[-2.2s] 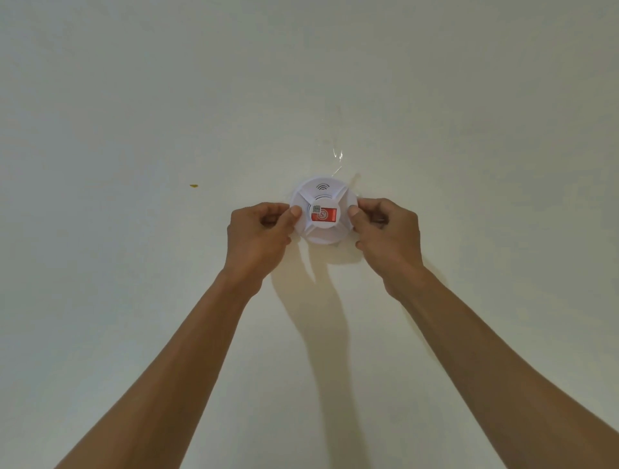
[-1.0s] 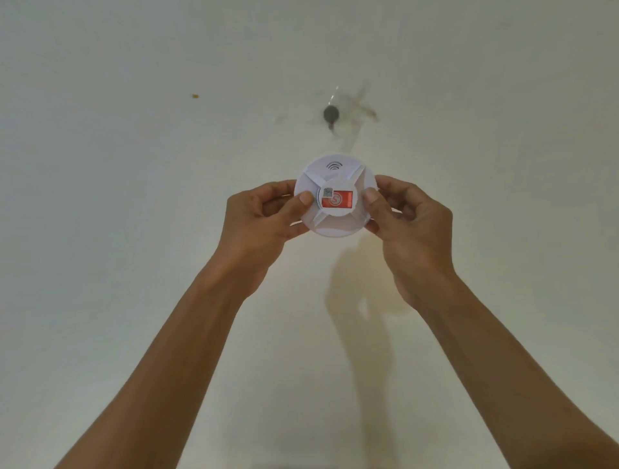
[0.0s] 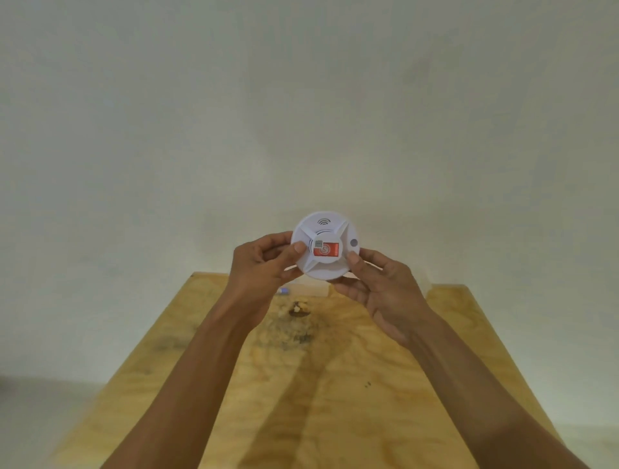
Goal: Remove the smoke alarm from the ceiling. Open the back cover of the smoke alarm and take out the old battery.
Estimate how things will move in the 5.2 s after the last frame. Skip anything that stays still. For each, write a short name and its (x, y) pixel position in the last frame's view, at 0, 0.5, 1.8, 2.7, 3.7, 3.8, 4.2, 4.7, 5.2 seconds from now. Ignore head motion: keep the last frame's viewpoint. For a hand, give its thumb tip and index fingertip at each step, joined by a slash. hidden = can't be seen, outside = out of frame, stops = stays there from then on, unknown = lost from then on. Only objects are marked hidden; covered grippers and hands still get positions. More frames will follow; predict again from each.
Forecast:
round white smoke alarm: (325, 246) (328, 294) (331, 344) (331, 344) (326, 347) stops
white plastic back cover: hidden hidden (331, 337) (331, 338) (340, 325) (354, 311) (377, 336) stops
left hand: (301, 245)/(301, 240) (337, 290)/(324, 282) (333, 380)/(319, 316) (339, 367)/(327, 319) (336, 375)/(327, 324) (334, 375)/(324, 322) (342, 366)/(331, 316) (341, 368)/(325, 314) (340, 364)/(324, 317)
right hand: (348, 255)/(341, 252) (345, 310)/(348, 282) (336, 355)/(345, 316) (331, 350)/(326, 320) (340, 341)/(338, 306) (353, 328)/(359, 296) (370, 347)/(383, 328) (373, 346)/(386, 326) (335, 347)/(333, 338)

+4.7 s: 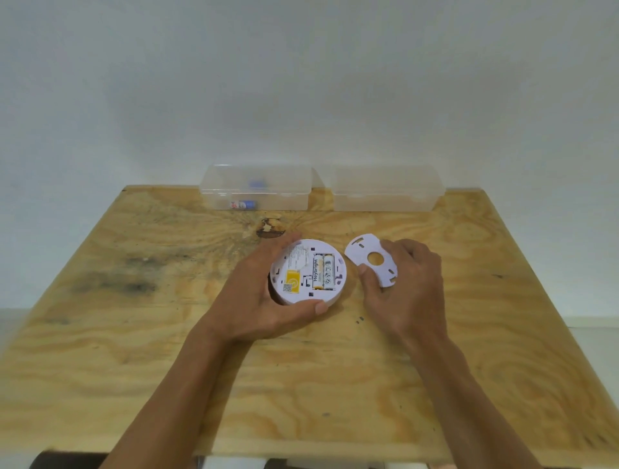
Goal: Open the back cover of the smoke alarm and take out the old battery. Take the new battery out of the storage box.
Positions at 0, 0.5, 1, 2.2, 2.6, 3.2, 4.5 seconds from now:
white AA battery: (318, 272) (318, 273) (317, 271) (357, 256) (352, 253) (355, 250) (424, 228)
left hand: (324, 305)/(302, 233) (323, 298)/(301, 237) (323, 297)/(306, 238) (322, 300)/(304, 239) (322, 300)/(305, 238) (325, 300)/(306, 238) (297, 237)/(290, 208)
right hand: (366, 269)/(383, 243) (315, 276)/(313, 263) (328, 278)/(320, 267) (332, 250)/(329, 254) (328, 250)/(328, 253) (323, 243)/(331, 248) (394, 204)/(385, 224)

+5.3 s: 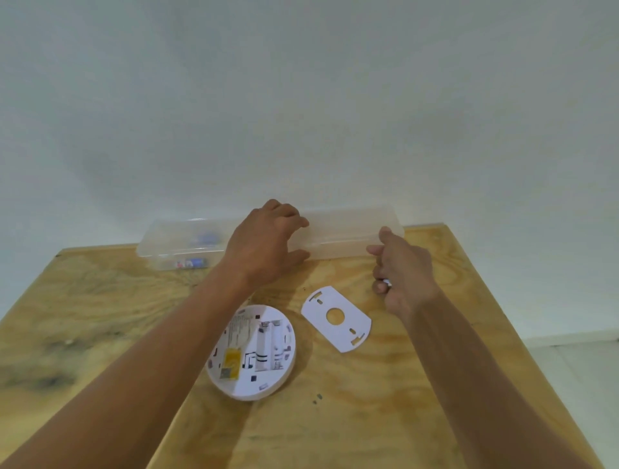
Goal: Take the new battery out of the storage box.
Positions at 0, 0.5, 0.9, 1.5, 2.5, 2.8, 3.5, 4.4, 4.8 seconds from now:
white AA battery: (387, 282) (390, 284) hidden hidden (326, 238) (332, 243) (332, 243) (332, 243) hidden
left hand: (307, 249)/(304, 218) (307, 248)/(304, 217) (307, 250)/(303, 219) (303, 257)/(305, 181) (306, 261)/(302, 178) (308, 261)/(302, 179) (313, 246)/(307, 225) (311, 247)/(305, 211) (207, 280)/(196, 243)
right hand: (382, 230)/(369, 248) (376, 236)/(364, 252) (317, 235)/(310, 258) (321, 216)/(326, 217) (337, 230)/(336, 218) (372, 212)/(372, 169) (369, 236)/(372, 224) (369, 249)/(365, 223) (266, 270)/(266, 253)

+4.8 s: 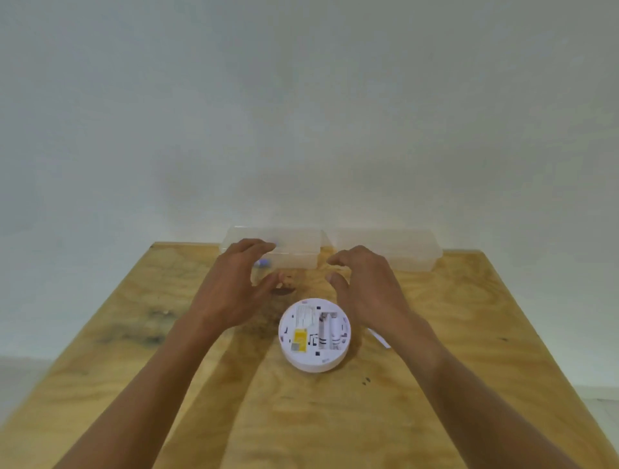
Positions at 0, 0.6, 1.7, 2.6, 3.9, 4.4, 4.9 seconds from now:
blue and white AA battery: (261, 263) (261, 263) hidden hidden hidden hidden (369, 291)
clear plastic lidded box: (273, 248) (267, 245) (258, 243) (272, 237) (272, 246) (272, 246) (269, 250)
left hand: (280, 273)/(273, 243) (247, 256)/(242, 230) (247, 258)/(240, 218) (242, 255)/(233, 199) (243, 267)/(242, 242) (247, 252)/(245, 241) (292, 316)/(278, 268)
right hand: (329, 270)/(328, 257) (296, 252)/(295, 255) (246, 233)/(241, 235) (230, 234)/(244, 257) (286, 255)/(292, 235) (292, 250)/(301, 248) (333, 278)/(339, 301)

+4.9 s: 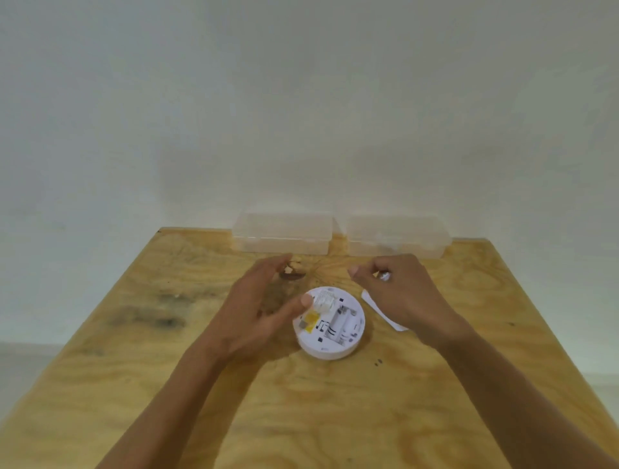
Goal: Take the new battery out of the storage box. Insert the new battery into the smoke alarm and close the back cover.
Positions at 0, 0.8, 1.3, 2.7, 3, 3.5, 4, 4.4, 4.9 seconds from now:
blue and white AA battery: (384, 277) (373, 296) (362, 291) (336, 323) stops
blue and white AA battery: hidden (384, 299) (395, 286) (386, 287) (361, 292) (346, 308) (345, 326) stops
left hand: (310, 299)/(293, 253) (343, 362)/(320, 280) (340, 355)/(326, 282) (339, 353)/(322, 291) (337, 354)/(321, 290) (337, 353)/(322, 293) (340, 351)/(325, 297) (338, 352)/(324, 291) (334, 357)/(328, 291)
right hand: (349, 263)/(355, 285) (376, 289)/(370, 281) (359, 274)/(364, 277) (357, 280)/(348, 275) (351, 286)/(356, 268) (332, 295)/(339, 286) (339, 307)/(347, 313) (342, 303)/(346, 307) (373, 298)/(400, 288)

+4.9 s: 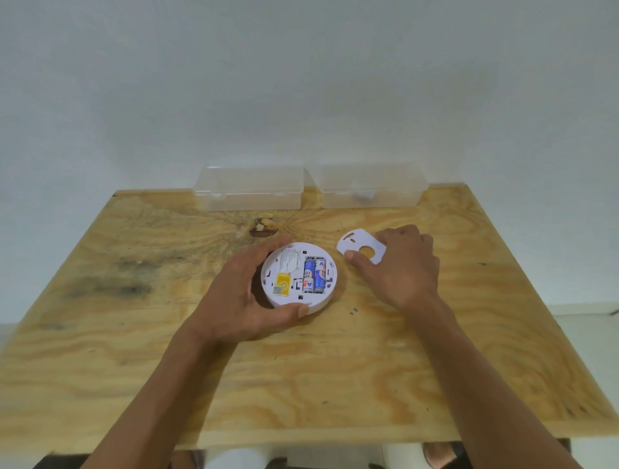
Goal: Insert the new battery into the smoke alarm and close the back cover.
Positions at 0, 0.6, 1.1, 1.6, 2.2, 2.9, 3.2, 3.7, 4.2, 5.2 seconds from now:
white plastic back cover: (366, 251) (334, 242) (296, 266) (287, 269) (289, 270) stops
left hand: (307, 309)/(297, 244) (308, 303)/(303, 240) (310, 296)/(300, 240) (309, 303)/(299, 241) (308, 304)/(297, 240) (307, 303)/(296, 242) (308, 303)/(300, 245) (307, 302)/(295, 244) (310, 300)/(297, 240) (314, 305)/(294, 248)
right hand: (348, 249)/(375, 237) (328, 240)/(333, 221) (299, 298)/(297, 243) (291, 292)/(283, 254) (297, 287)/(284, 250) (300, 291)/(294, 248) (301, 293)/(295, 250) (296, 290)/(276, 270) (296, 290)/(274, 273) (293, 286)/(294, 256)

